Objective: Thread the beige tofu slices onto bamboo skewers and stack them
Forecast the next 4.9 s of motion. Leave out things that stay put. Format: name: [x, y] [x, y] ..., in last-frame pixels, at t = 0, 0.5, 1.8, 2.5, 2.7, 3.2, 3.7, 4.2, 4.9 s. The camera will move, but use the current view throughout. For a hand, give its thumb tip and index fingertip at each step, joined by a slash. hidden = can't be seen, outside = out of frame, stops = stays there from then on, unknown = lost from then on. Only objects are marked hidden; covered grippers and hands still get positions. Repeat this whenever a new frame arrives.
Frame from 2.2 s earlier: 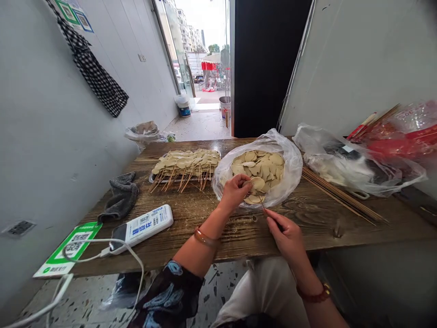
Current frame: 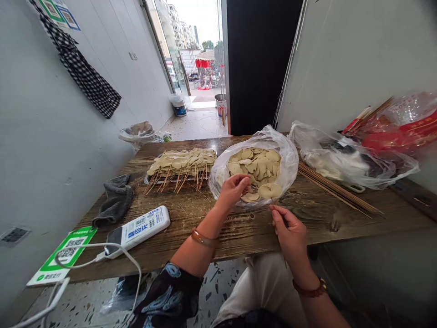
bamboo skewer: [270, 198] [271, 196] [265, 197] [263, 197] [259, 199] [254, 201] stops
beige tofu slice: [270, 190] [271, 191] [263, 192] [261, 193] [257, 196] [254, 200] stops
beige tofu slice: hidden hidden [240, 169] [240, 166] [242, 169] [242, 174] [243, 173] [246, 176] [245, 178]
left hand: [252, 180]/[252, 180] [238, 183]/[242, 177] [236, 170]/[232, 172] [237, 165]/[232, 167] [241, 173]/[236, 168] [239, 175]/[232, 173] [240, 176]/[236, 172] [243, 182]/[243, 178] [240, 177]/[238, 177]
right hand: [275, 212]/[269, 206] [275, 213]/[269, 207] [271, 213]/[264, 209] [270, 214]/[264, 210] [267, 217]/[260, 213] [265, 219]/[258, 216] [264, 218]/[258, 215] [264, 216]/[258, 213] [263, 220]/[257, 215]

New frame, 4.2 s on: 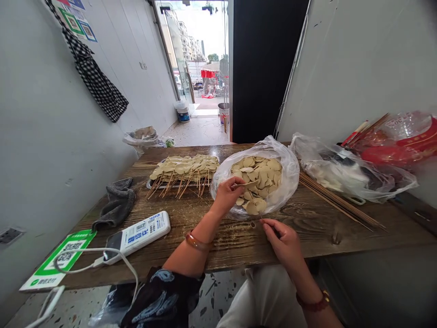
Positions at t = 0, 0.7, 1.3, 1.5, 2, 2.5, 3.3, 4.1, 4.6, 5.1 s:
beige tofu slice: [249, 183] [248, 185] [252, 187] [251, 187] [255, 189] [260, 194] [258, 193] stops
left hand: [246, 189]/[245, 186] [243, 184]/[240, 184] [247, 187]/[243, 186] [248, 187]/[244, 186] [250, 191]/[247, 190] [257, 192]/[256, 191] [259, 196]/[257, 197] [253, 188]/[259, 191] [253, 190]/[256, 186] [259, 193]/[261, 189]

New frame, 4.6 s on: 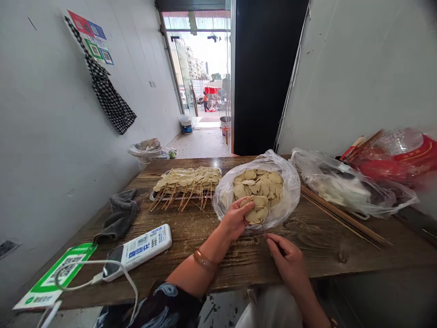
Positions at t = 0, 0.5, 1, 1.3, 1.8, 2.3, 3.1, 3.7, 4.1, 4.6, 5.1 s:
bamboo skewer: [261, 221] [262, 219] [269, 221] [270, 220] [284, 214] [278, 216] [273, 220] [263, 227] [262, 226] stops
beige tofu slice: [257, 216] [261, 217] [270, 224] [272, 222] [285, 217] [279, 220] [274, 224] [265, 231] stops
beige tofu slice: [258, 202] [261, 204] [270, 210] [269, 210] [283, 205] [277, 209] [272, 211] [260, 220] stops
left hand: [256, 203]/[259, 199] [262, 207]/[264, 203] [271, 213]/[273, 211] [252, 195]/[254, 194] [242, 195]/[242, 193] [243, 201]/[244, 195] [234, 187]/[235, 190] [244, 194]/[236, 190] [244, 194]/[238, 192] [246, 197]/[242, 196] [249, 197]/[242, 196]
right hand: [268, 240]/[263, 237] [271, 238]/[265, 235] [274, 235]/[268, 236] [276, 236]/[270, 235] [288, 232]/[283, 229] [285, 235]/[278, 232] [281, 237]/[274, 234] [273, 243]/[268, 243] stops

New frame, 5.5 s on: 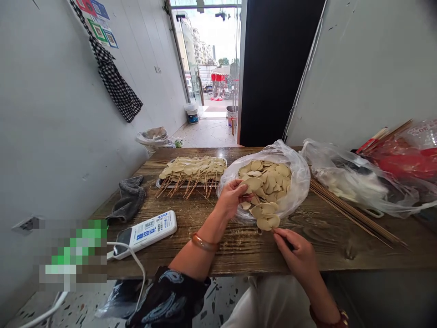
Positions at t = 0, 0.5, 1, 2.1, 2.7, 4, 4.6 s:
bamboo skewer: [265, 215] [265, 214] [266, 214] [269, 212] [266, 209] [295, 202] [291, 201]
beige tofu slice: [268, 221] [269, 221] [268, 220] [270, 218] [266, 214] [295, 209] [292, 210]
beige tofu slice: [264, 210] [265, 210] [265, 209] [267, 207] [265, 203] [296, 199] [292, 199]
beige tofu slice: [253, 184] [256, 187] [256, 187] [265, 192] [262, 191] [294, 187] [290, 187]
left hand: [250, 186]/[245, 184] [254, 188]/[248, 188] [255, 187]/[248, 187] [264, 195]/[265, 192] [262, 193]/[263, 191] [250, 194]/[252, 193] [256, 217]/[259, 214]
right hand: [276, 236]/[270, 232] [276, 234]/[270, 230] [276, 234]/[270, 232] [278, 232]/[271, 229] [277, 231]/[270, 227] [299, 227]/[291, 221] [297, 227]/[290, 222]

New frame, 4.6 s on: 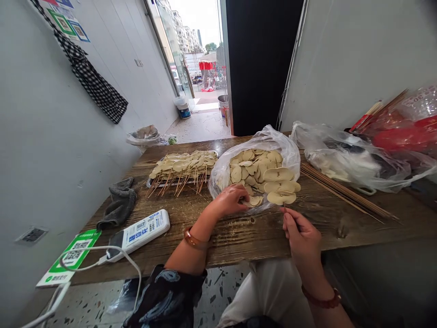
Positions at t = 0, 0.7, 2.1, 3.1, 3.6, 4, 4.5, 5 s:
bamboo skewer: [281, 189] [276, 190] [253, 201] stops
beige tofu slice: [281, 198] [277, 200] [258, 212] stops
beige tofu slice: [281, 187] [276, 189] [254, 201] stops
beige tofu slice: [279, 175] [273, 177] [248, 191] stops
beige tofu slice: [253, 200] [244, 182] [230, 173] [239, 175] stops
left hand: [248, 208]/[250, 204] [241, 180]/[238, 181] [233, 174]/[229, 170] [240, 178]/[236, 171] [234, 174]/[232, 173] [233, 177]/[230, 171] [231, 175]/[230, 171] [234, 177]/[231, 174]
right hand: [286, 214]/[281, 209] [284, 217]/[277, 210] [268, 225]/[263, 223] [268, 222]/[261, 221] [267, 225]/[261, 222] stops

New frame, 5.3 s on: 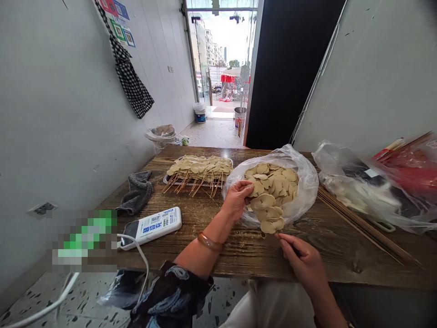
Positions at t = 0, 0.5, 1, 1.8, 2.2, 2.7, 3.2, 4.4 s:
bamboo skewer: [268, 213] [269, 213] [273, 211] [270, 211] [269, 210] [277, 208] [275, 207] [289, 203]
beige tofu slice: [272, 225] [273, 224] [276, 223] [273, 224] [273, 224] [280, 222] [277, 221] [292, 217]
beige tofu slice: [270, 214] [270, 213] [274, 212] [271, 212] [270, 212] [278, 210] [275, 209] [291, 206]
beige tofu slice: [264, 202] [265, 201] [268, 200] [265, 200] [264, 201] [273, 198] [271, 198] [287, 193]
beige tofu slice: [256, 188] [259, 187] [263, 187] [260, 188] [261, 190] [267, 188] [267, 188] [285, 182]
left hand: [256, 187]/[251, 185] [258, 188]/[253, 188] [256, 184]/[255, 186] [257, 186]/[256, 189] [261, 190]/[257, 190] [249, 179]/[257, 186] [262, 190]/[264, 191] [265, 205]/[268, 205]
right hand: [281, 241]/[274, 238] [282, 240]/[275, 238] [284, 239]/[277, 235] [282, 239]/[276, 235] [281, 239]/[275, 235] [289, 237]/[282, 234] [285, 238]/[279, 234] [299, 235]/[293, 230]

